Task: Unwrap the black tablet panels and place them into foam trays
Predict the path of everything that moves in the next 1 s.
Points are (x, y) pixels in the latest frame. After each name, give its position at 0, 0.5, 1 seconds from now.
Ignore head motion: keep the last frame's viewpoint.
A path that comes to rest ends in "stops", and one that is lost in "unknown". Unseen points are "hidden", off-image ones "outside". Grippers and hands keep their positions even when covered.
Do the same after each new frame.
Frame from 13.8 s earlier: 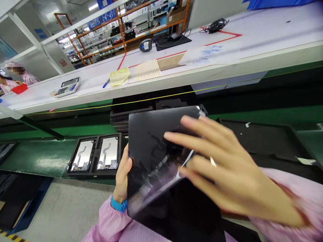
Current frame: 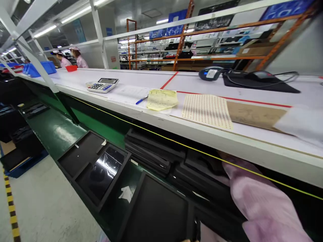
black tablet panel with silver back: (215, 235) (215, 235) outside

